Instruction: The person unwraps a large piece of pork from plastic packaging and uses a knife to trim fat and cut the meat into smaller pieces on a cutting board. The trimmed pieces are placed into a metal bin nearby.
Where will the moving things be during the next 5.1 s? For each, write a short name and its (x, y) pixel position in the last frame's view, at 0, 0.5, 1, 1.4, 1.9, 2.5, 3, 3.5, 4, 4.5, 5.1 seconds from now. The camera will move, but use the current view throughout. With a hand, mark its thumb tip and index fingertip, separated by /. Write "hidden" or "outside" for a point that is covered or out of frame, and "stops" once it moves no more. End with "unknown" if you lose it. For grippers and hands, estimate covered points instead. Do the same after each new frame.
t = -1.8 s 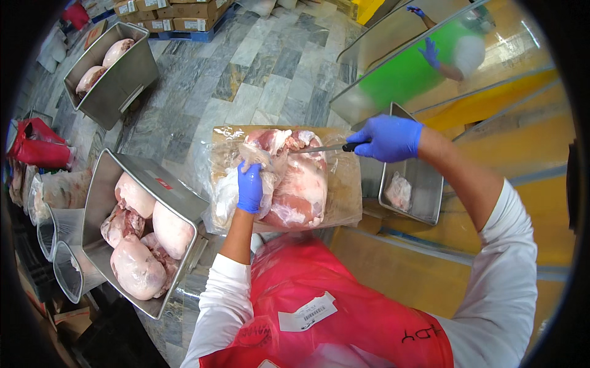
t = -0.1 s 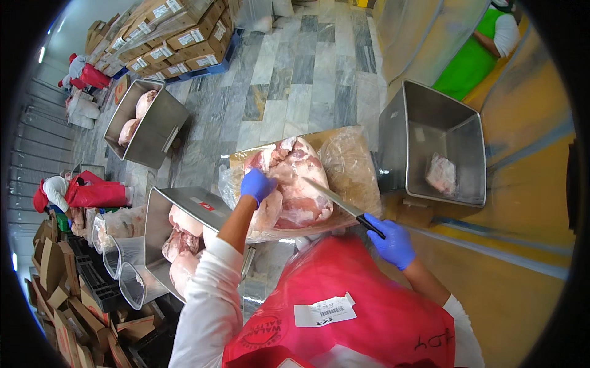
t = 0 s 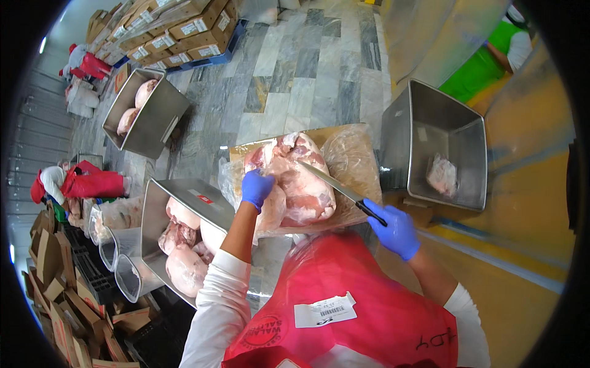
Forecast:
black-handled knife: (345, 192) (301, 160) (302, 175) (317, 186) (343, 193) (346, 203) (357, 228) (380, 203) (312, 182) (293, 177) (302, 193)
clear plastic pork wrapping: (242, 196) (244, 205) (251, 210) (243, 210) (250, 208) (246, 201) (236, 163) (239, 187) (243, 196) (242, 191) (238, 180)
left hand: (272, 179)/(267, 177) (265, 177)/(265, 173) (279, 184)/(278, 176) (268, 186)/(270, 181) (266, 187)/(257, 182) (262, 177)/(259, 171) (272, 161)/(272, 157) (275, 193)/(270, 182) (290, 202)/(284, 192) (290, 202)/(283, 189) (285, 200)/(277, 185)
right hand: (370, 220)/(366, 201) (333, 164)/(331, 157) (332, 191)/(323, 176) (347, 212)/(338, 192) (366, 224)/(365, 203) (356, 225)/(354, 214) (363, 241)/(357, 231) (399, 234)/(396, 213) (349, 200)/(333, 183) (325, 192)/(313, 176) (328, 227)/(325, 202)

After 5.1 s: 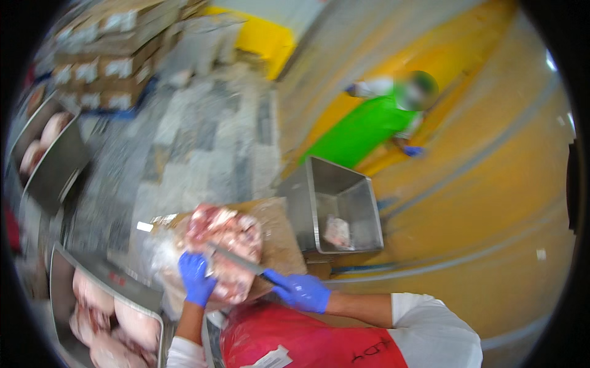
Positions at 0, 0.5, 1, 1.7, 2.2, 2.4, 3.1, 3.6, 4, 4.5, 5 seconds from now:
black-handled knife: (247, 265) (282, 235) (286, 234) (293, 240) (264, 223) (264, 224) (262, 251) (291, 251) (272, 243) (284, 245) (293, 271)
large piece of raw pork: (225, 250) (227, 253) (229, 252) (228, 260) (231, 258) (229, 261) (215, 259) (218, 253) (225, 257) (229, 261) (218, 260)
clear plastic pork wrapping: (168, 256) (171, 245) (165, 255) (176, 228) (174, 226) (170, 229) (171, 222) (175, 221) (170, 224) (174, 223) (174, 218)
left hand: (219, 275)/(211, 261) (198, 266)/(182, 250) (202, 263)/(181, 251) (194, 245)/(176, 230) (196, 241)/(182, 232) (194, 244)/(181, 234) (186, 238)/(171, 224) (186, 234)/(172, 219) (191, 235)/(177, 223) (191, 244)/(178, 225) (187, 237)/(172, 225)
right hand: (280, 290)/(271, 270) (308, 253)/(301, 237) (308, 245)/(299, 235) (334, 253)/(319, 239) (307, 225)/(293, 219) (306, 227)/(289, 219) (285, 269)/(281, 256) (325, 265)/(313, 254) (311, 249)/(297, 242) (316, 254)/(302, 245) (322, 286)/(313, 274)

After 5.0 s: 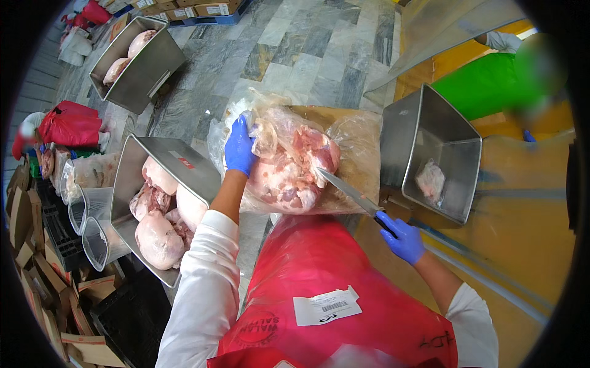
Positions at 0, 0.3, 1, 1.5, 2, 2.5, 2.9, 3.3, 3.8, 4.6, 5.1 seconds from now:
black-handled knife: (360, 200) (358, 183) (353, 165) (340, 182) (361, 199) (341, 200) (350, 194) (360, 193) (362, 192) (369, 178) (371, 176)
large piece of raw pork: (290, 162) (293, 154) (303, 167) (283, 167) (284, 162) stops
small pork scrap: hidden hidden hidden hidden hidden (298, 167) (266, 146) hidden hidden (231, 161) hidden
left hand: (255, 131)/(243, 117) (257, 125)/(243, 110) (261, 138)/(251, 121) (244, 138)/(236, 121) (285, 159)/(288, 129) (297, 171)/(295, 161) (279, 147)/(279, 139) (300, 157)/(304, 139) (309, 161)/(305, 139) (233, 169)/(234, 166) (170, 223)/(151, 226)
right hand: (383, 230)/(379, 212) (388, 222)/(381, 201) (389, 186)/(376, 170) (356, 208)/(354, 192) (368, 239)/(376, 220) (352, 237)/(358, 215) (362, 231)/(368, 211) (368, 229)/(375, 209) (370, 219)/(372, 200) (385, 206)/(384, 187) (391, 208)/(394, 186)

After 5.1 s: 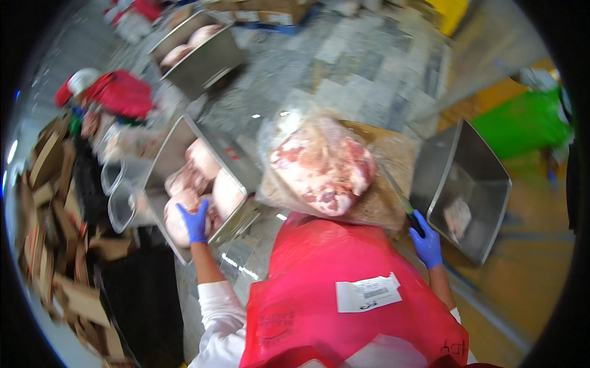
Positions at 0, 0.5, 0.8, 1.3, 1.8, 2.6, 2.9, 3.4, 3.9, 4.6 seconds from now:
black-handled knife: (400, 197) (397, 214) (391, 193) (378, 146) (401, 180) (373, 197) (377, 207) (386, 204) (386, 211) (384, 211)
large piece of raw pork: (323, 168) (330, 171) (332, 170) (337, 171) (331, 169) stops
left hand: (204, 200)/(185, 199) (334, 152)/(334, 140) (330, 148)/(329, 141) (329, 149)/(317, 130) (326, 148)/(317, 131) (338, 150)/(334, 122) (341, 139)/(343, 134) (339, 124)/(341, 123) (345, 142)/(359, 128) (318, 137)/(317, 125)
right hand: (412, 230)/(418, 210) (403, 260)/(413, 238) (406, 238)/(410, 211) (405, 156)/(404, 151) (422, 208)/(415, 186) (378, 229)/(385, 211) (382, 243)/(389, 225) (396, 245)/(403, 226) stops

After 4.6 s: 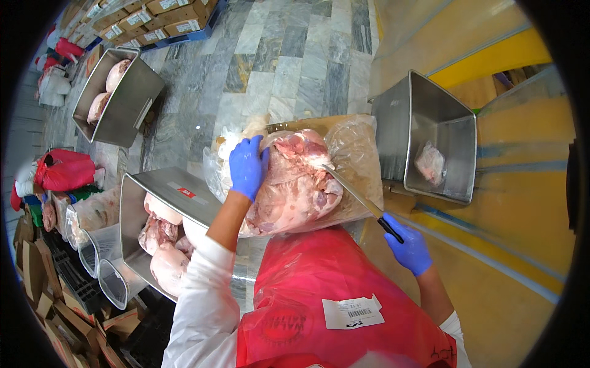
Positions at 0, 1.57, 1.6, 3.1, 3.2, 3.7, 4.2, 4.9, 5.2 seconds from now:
black-handled knife: (365, 203) (351, 160) (351, 161) (358, 185) (349, 187) (375, 195) (347, 164) (353, 157) (363, 162)
left hand: (268, 151)/(261, 138) (270, 185)/(249, 163) (270, 185)/(249, 163) (253, 173)/(247, 152) (251, 172)/(245, 152) (262, 170)/(250, 149) (265, 164)/(256, 142) (263, 165)/(257, 142) (259, 165)/(256, 142)
right hand: (388, 236)/(388, 215) (407, 170)/(377, 155) (407, 172)/(377, 158) (379, 203)/(371, 186) (367, 206)/(362, 188) (411, 229)/(402, 201) (402, 177)/(376, 162) (407, 162)/(377, 153) (408, 167)/(383, 159)

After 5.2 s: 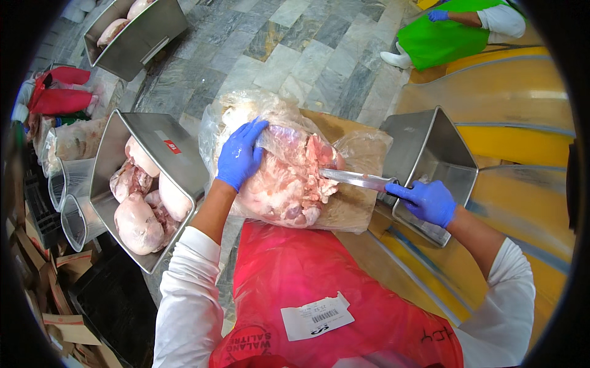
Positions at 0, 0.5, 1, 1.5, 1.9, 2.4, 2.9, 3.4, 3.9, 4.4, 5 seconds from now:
black-handled knife: (366, 181) (348, 182) (368, 207) (356, 203) (343, 198) (359, 190) (329, 189) (354, 210) (369, 213) (349, 189) (358, 167)
clear plastic pork wrapping: (240, 114) (243, 115) (241, 117) (237, 118) (234, 117) (235, 121) (246, 121) (245, 120) (238, 131) (235, 132) (228, 129)
left hand: (258, 147)/(264, 122) (242, 138)/(249, 123) (239, 133)/(244, 122) (248, 133)/(251, 124) (251, 134)/(252, 124) (243, 141)/(247, 132) (221, 139)/(225, 129) (261, 179)/(273, 142) (285, 170)/(289, 162) (291, 170)/(290, 163) (272, 158)/(257, 130)
right hand: (408, 203)/(388, 187) (371, 207)/(365, 190) (390, 247)/(391, 224) (385, 245)/(380, 217) (378, 247)/(365, 214) (391, 227)/(381, 202) (339, 224)/(344, 205) (365, 251)/(372, 228) (396, 246)/(389, 221) (385, 229)/(376, 200) (406, 192)/(387, 167)

